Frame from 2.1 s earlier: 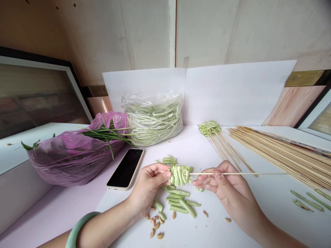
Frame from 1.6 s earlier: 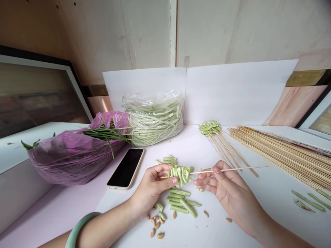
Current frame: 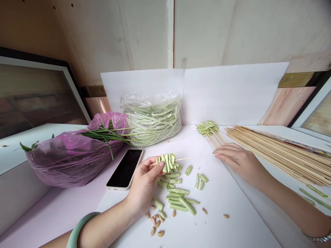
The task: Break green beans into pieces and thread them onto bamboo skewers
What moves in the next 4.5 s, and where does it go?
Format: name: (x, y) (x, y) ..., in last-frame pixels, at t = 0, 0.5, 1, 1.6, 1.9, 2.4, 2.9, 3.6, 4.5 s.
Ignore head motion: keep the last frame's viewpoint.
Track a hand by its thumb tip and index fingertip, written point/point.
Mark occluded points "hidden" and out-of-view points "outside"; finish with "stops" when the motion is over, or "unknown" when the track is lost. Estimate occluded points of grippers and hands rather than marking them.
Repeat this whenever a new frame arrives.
bamboo skewer loaded with green bean pieces: (190, 158) (239, 129) (228, 139) (228, 139) (228, 139) hidden hidden hidden hidden
bamboo skewer: hidden hidden hidden hidden (266, 141) (235, 135) (258, 158) (246, 169) (234, 175)
green bean piece: hidden hidden hidden hidden hidden hidden (167, 183) (166, 162) (168, 165)
left hand: (167, 161)/(165, 162) (163, 159)/(162, 157) (165, 160)/(163, 159) (164, 161)/(163, 162) (163, 173)/(165, 164) (170, 186)/(178, 180) (169, 186)/(177, 185) (168, 164)/(163, 154) (171, 166)/(169, 163)
right hand: (216, 156)/(217, 155) (242, 142)/(242, 149) (244, 145)/(245, 145) (261, 157)/(263, 155) (262, 145)/(267, 144) (237, 141)/(228, 137) (264, 138)/(271, 171) (225, 150)/(207, 154) (223, 158)/(212, 177)

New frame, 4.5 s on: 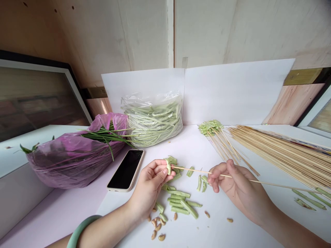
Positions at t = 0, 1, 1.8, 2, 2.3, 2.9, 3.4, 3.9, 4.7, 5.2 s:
bamboo skewer: (238, 178) (239, 183) (243, 172) (238, 173) (241, 172) (238, 179) (239, 186) (241, 190) (243, 192) (246, 173)
green bean piece: (169, 167) (174, 174) (199, 160) (197, 162) (198, 161) (192, 172) (191, 176) (191, 178) (187, 178) (201, 161)
green bean piece: (189, 209) (189, 209) (189, 209) (191, 209) (180, 183) (171, 170) (172, 172) (174, 176) (182, 178) (197, 161)
left hand: (172, 168)/(170, 165) (179, 178)/(173, 173) (189, 205)/(194, 201) (187, 213)/(196, 218) (179, 185)/(182, 179) (174, 171)/(173, 174) (177, 173)/(175, 176) (180, 177)/(176, 176) (184, 183)/(184, 175) (179, 199)/(187, 196)
right hand: (226, 159)/(214, 180) (223, 165)/(213, 186) (238, 153)/(227, 171) (235, 155)/(225, 174) (237, 155)/(225, 172) (228, 160)/(220, 183) (227, 168)/(218, 191) (227, 172)/(219, 196) (221, 172)/(212, 196) (235, 154)/(227, 175)

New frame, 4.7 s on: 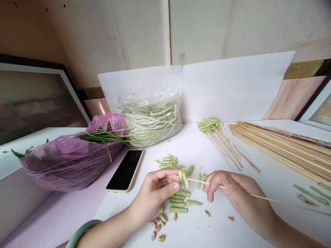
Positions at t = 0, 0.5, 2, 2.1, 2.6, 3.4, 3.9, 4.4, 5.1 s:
bamboo skewer: (243, 192) (246, 172) (240, 187) (240, 187) (239, 187) (239, 186) (240, 188) (242, 190) (243, 191)
green bean piece: (186, 178) (200, 160) (190, 176) (190, 176) (189, 175) (190, 175) (189, 177) (189, 179) (189, 180)
green bean piece: (181, 178) (195, 160) (185, 175) (185, 175) (184, 174) (185, 175) (184, 177) (184, 178) (184, 180)
green bean piece: (178, 196) (176, 196) (169, 172) (169, 172) (169, 172) (169, 172) (169, 174) (171, 176) (172, 178)
left hand: (182, 183)/(182, 175) (178, 200)/(187, 196) (173, 168)/(173, 168) (173, 168)/(174, 166) (174, 169)/(175, 165) (174, 170)/(175, 167) (175, 172)/(174, 168) (176, 174)/(175, 171) (176, 177)/(174, 174)
right hand: (220, 172)/(211, 196) (235, 153)/(227, 174) (224, 169)/(216, 191) (224, 169)/(216, 192) (224, 168)/(216, 191) (224, 169)/(216, 191) (222, 170)/(215, 193) (222, 171)/(216, 197) (223, 172)/(216, 197)

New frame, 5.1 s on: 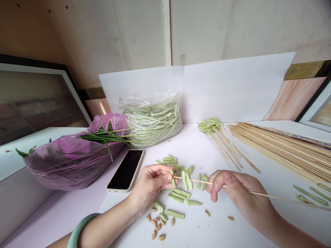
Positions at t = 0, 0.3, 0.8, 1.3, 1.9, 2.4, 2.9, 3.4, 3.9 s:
bamboo skewer: (242, 190) (242, 191) (240, 195) (247, 178) (249, 176) (240, 186) (241, 187) stops
green bean piece: (189, 180) (189, 180) (185, 185) (197, 173) (199, 171) (193, 178) stops
green bean piece: (185, 180) (184, 180) (181, 185) (192, 173) (194, 170) (188, 177) stops
green bean piece: (173, 178) (173, 179) (176, 184) (188, 173) (190, 170) (184, 176) stops
green bean piece: (176, 198) (176, 198) (176, 198) (176, 198) (175, 196) (168, 179) (172, 172) (170, 170) (169, 169)
left hand: (177, 176)/(175, 174) (178, 176)/(176, 174) (182, 183)/(179, 178) (183, 185)/(179, 174) (182, 191)/(183, 196) (174, 168)/(168, 173) (177, 174)/(171, 164) (177, 174)/(171, 169) (175, 174)/(168, 169)
right hand: (223, 172)/(216, 197) (223, 172)/(217, 197) (217, 176)/(212, 202) (230, 158)/(224, 183) (232, 157)/(227, 183) (231, 168)/(223, 195) (230, 168)/(222, 197) (228, 169)/(220, 197) (230, 171)/(223, 199)

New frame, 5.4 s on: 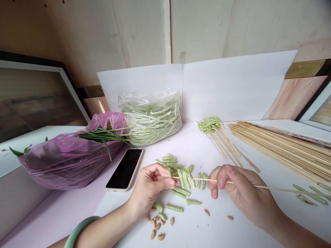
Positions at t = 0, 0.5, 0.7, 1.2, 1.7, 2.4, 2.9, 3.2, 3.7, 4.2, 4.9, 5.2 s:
bamboo skewer: (242, 185) (243, 184) (243, 184) (243, 187) (241, 189) (251, 174) (244, 177) (244, 177) (241, 177) (236, 185) stops
green bean piece: (191, 179) (189, 180) (189, 180) (187, 181) (184, 183) (199, 164) (196, 168) (195, 168) (194, 169) (189, 176) stops
green bean piece: (186, 179) (184, 180) (184, 180) (183, 182) (179, 184) (195, 164) (191, 167) (191, 168) (190, 169) (184, 176) stops
green bean piece: (182, 178) (180, 180) (180, 180) (178, 182) (174, 182) (191, 163) (187, 166) (187, 167) (186, 168) (180, 175) stops
green bean piece: (170, 174) (170, 175) (170, 175) (170, 177) (171, 180) (187, 162) (184, 166) (184, 166) (182, 167) (177, 175) stops
green bean piece: (178, 194) (178, 194) (178, 194) (178, 194) (178, 194) (179, 196) (179, 195) (178, 196) (169, 172) stops
left hand: (179, 181)/(169, 178) (181, 183)/(170, 180) (180, 183)/(169, 179) (181, 184)/(170, 180) (183, 190)/(171, 183) (170, 195)/(186, 203) (170, 195)/(177, 207) (169, 195)/(174, 207) (174, 173)/(173, 175) (173, 171)/(171, 170) stops
right hand: (228, 166)/(221, 191) (223, 166)/(220, 192) (222, 167)/(218, 191) (221, 167)/(216, 191) (216, 169)/(211, 194) (236, 153)/(232, 176) (228, 156)/(224, 180) (230, 158)/(226, 182) (229, 159)/(225, 183) (221, 168)/(219, 193) stops

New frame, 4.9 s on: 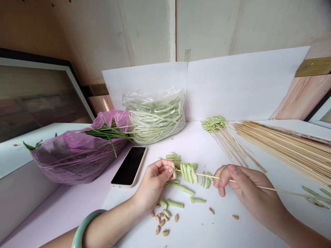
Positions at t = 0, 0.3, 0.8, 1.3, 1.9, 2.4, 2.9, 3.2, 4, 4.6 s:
bamboo skewer: (245, 184) (245, 184) (245, 185) (245, 186) (245, 186) (245, 186) (245, 183) (243, 183) (239, 192) (241, 187)
green bean piece: (194, 174) (194, 174) (193, 174) (192, 177) (191, 177) (191, 178) (191, 174) (189, 175) (187, 183) (196, 178)
green bean piece: (190, 174) (189, 173) (189, 174) (187, 176) (187, 177) (186, 177) (187, 174) (185, 175) (182, 181) (191, 177)
green bean piece: (186, 173) (185, 173) (184, 173) (183, 175) (183, 176) (183, 176) (182, 173) (181, 172) (175, 178) (178, 172)
green bean piece: (183, 172) (182, 172) (181, 172) (180, 175) (180, 176) (179, 176) (179, 173) (177, 171) (172, 177) (175, 171)
green bean piece: (173, 169) (175, 171) (175, 172) (177, 175) (177, 175) (176, 175) (177, 174) (175, 171) (169, 177) (172, 172)
left hand: (178, 168)/(175, 166) (180, 169)/(176, 167) (180, 170)/(176, 166) (182, 174)/(179, 170) (183, 174)/(179, 171) (183, 175)/(177, 173) (180, 168)/(180, 170) (186, 177)/(184, 176) (190, 186)/(184, 185) (186, 178)/(184, 176)
right hand: (230, 166)/(225, 191) (229, 166)/(226, 192) (227, 167)/(222, 192) (225, 169)/(221, 193) (225, 167)/(221, 190) (225, 168)/(221, 192) (223, 164)/(218, 186) (222, 165)/(219, 188) (216, 174)/(211, 198) (220, 167)/(215, 191)

